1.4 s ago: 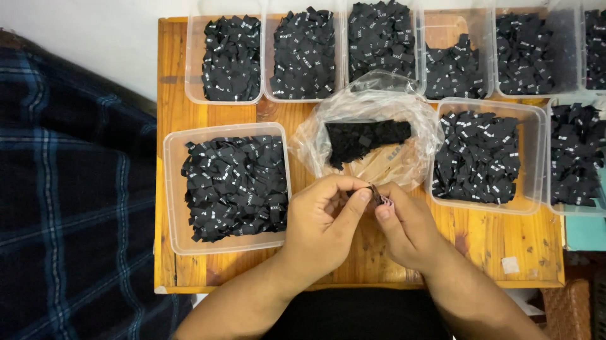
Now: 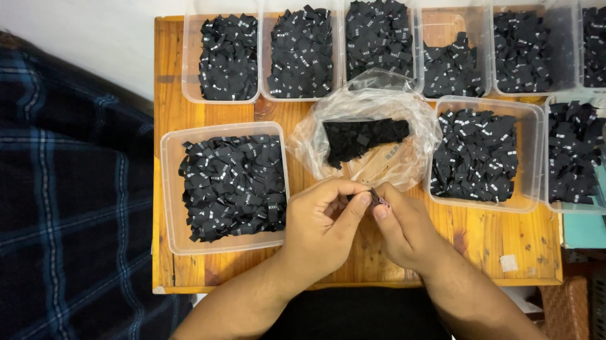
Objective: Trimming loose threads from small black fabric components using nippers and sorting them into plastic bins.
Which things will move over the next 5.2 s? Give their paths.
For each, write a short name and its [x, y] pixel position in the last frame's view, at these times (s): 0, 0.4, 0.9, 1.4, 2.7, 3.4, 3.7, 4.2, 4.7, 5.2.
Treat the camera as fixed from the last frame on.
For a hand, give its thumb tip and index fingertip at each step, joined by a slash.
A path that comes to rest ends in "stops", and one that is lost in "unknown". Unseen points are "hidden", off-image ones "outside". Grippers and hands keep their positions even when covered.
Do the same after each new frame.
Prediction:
pink-handled thread nippers: [380, 200] [380, 200] [378, 200] [378, 200] [401, 194] [426, 199] [491, 160] [513, 68] [489, 125] [404, 205]
small black fabric label: [365, 193] [365, 193] [365, 192] [365, 193] [364, 188] [383, 197] [472, 149] hidden hidden hidden
left hand: [366, 195]/[372, 195] [366, 196]/[371, 196] [366, 195]/[370, 195] [364, 197]/[368, 198] [345, 189]/[370, 180] [378, 208]/[385, 184] [384, 215]/[390, 192] [383, 215]/[391, 209] [382, 225]/[390, 212] [204, 183]/[215, 175]
right hand: [377, 208]/[376, 218] [378, 208]/[377, 218] [375, 206]/[378, 220] [375, 206]/[375, 218] [402, 193]/[381, 182] [393, 196]/[395, 197] [452, 152]/[454, 156] [493, 76]/[492, 83] [455, 120]/[448, 116] [377, 197]/[374, 185]

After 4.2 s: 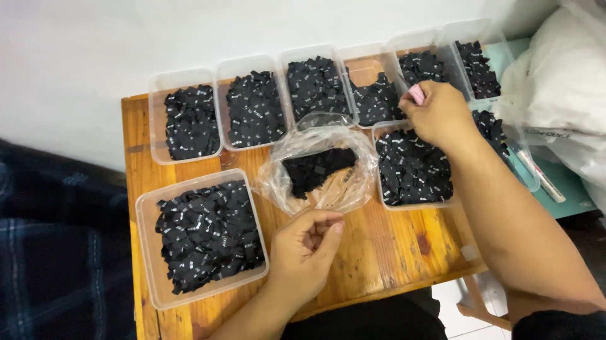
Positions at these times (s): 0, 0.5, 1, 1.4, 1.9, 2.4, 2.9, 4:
pink-handled thread nippers: [417, 94] [403, 139] [359, 216] [366, 222] [365, 223] [367, 218] [367, 216] [365, 210]
small black fabric label: hidden hidden hidden hidden hidden hidden [187, 216] [317, 205]
left hand: [340, 225]/[345, 220] [338, 233]/[342, 221] [180, 229]/[189, 220] [186, 232]/[193, 212] [188, 228]/[199, 208] [196, 222]/[193, 225] [189, 227]/[188, 208] [318, 211]/[314, 210]
right hand: [404, 103]/[406, 107] [379, 139]/[374, 138] [336, 213]/[331, 204] [339, 215]/[335, 205] [338, 218]/[333, 203] [341, 215]/[336, 198] [341, 212]/[336, 197] [338, 208]/[334, 199]

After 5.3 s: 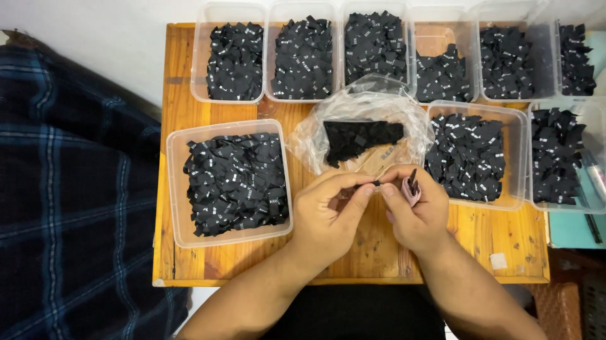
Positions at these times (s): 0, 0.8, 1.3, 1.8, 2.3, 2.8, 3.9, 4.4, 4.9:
pink-handled thread nippers: [411, 189] [416, 186] [419, 184] [415, 188] [382, 191] [371, 191] [371, 199] stops
small black fabric label: [376, 182] [375, 184] [376, 184] [377, 185] [354, 176] [348, 176] [350, 182] stops
left hand: [371, 183]/[374, 179] [369, 184]/[374, 180] [371, 185]/[374, 180] [373, 186]/[374, 181] [348, 176]/[351, 170] [343, 175]/[348, 169] [348, 181]/[353, 176] [352, 181]/[357, 176] [349, 182]/[354, 182]
right hand: [385, 183]/[383, 183] [389, 180]/[383, 180] [392, 181]/[386, 182] [387, 182]/[385, 183] [386, 195]/[364, 189] [370, 197]/[363, 194] [364, 209]/[360, 197] stops

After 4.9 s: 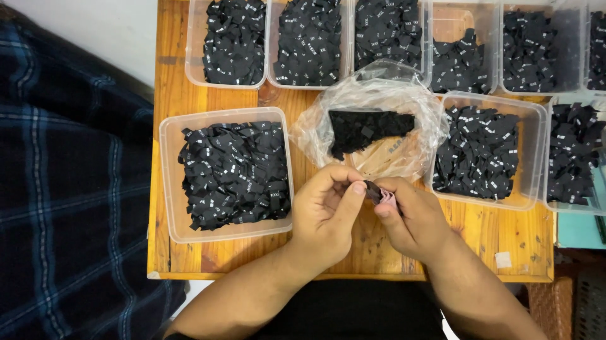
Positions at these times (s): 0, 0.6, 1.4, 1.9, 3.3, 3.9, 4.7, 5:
left hand: [361, 181]/[366, 181] [358, 181]/[366, 178] [357, 178]/[360, 174] stops
right hand: [376, 205]/[371, 192] [378, 202]/[372, 192] [379, 198]/[369, 192] [379, 196]/[370, 192] [379, 192]/[371, 191] stops

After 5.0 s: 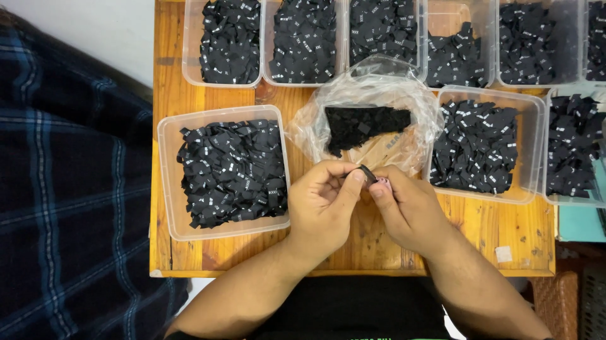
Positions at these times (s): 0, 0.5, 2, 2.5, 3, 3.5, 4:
pink-handled thread nippers: [377, 180] [380, 175] [380, 184] [413, 184] [414, 187] [410, 186] [420, 181]
small black fabric label: [356, 170] [359, 168] [362, 172] [373, 177] stops
left hand: [357, 170]/[359, 169] [357, 173]/[361, 170] [360, 176]/[363, 171] [372, 176]/[377, 168] [373, 181]/[386, 169] [378, 179]/[378, 174] [384, 183]/[379, 172]
right hand: [376, 185]/[366, 187] [387, 175]/[370, 188] [378, 187]/[367, 187] [387, 180]/[387, 172] [382, 177]/[385, 171] [380, 181]/[382, 178] [388, 177]/[386, 172]

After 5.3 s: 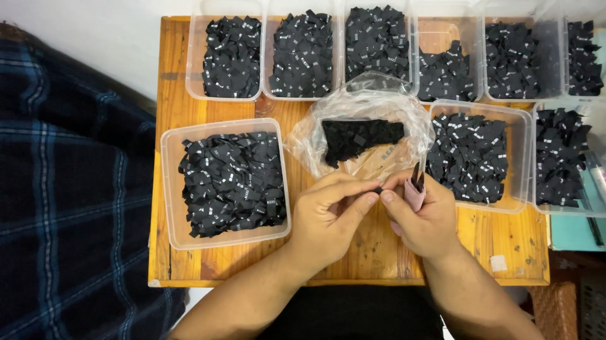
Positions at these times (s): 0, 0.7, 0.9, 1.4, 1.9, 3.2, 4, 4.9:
pink-handled thread nippers: [415, 191] [412, 190] [413, 191] [413, 192] [415, 189] [383, 190] [375, 197] [374, 195]
small black fabric label: [378, 190] [376, 189] [377, 192] [377, 191] [377, 189] [352, 177] stops
left hand: [377, 192]/[378, 181] [374, 192]/[376, 187] [377, 194]/[377, 190] [375, 194]/[374, 188] [372, 189]/[376, 185] [353, 184]/[355, 177] stops
right hand: [384, 192]/[383, 190] [384, 192]/[383, 190] [383, 191]/[382, 192] [381, 193]/[381, 190] [384, 192]/[383, 191] [385, 202]/[367, 182] [369, 201]/[362, 192] [370, 199]/[362, 192]

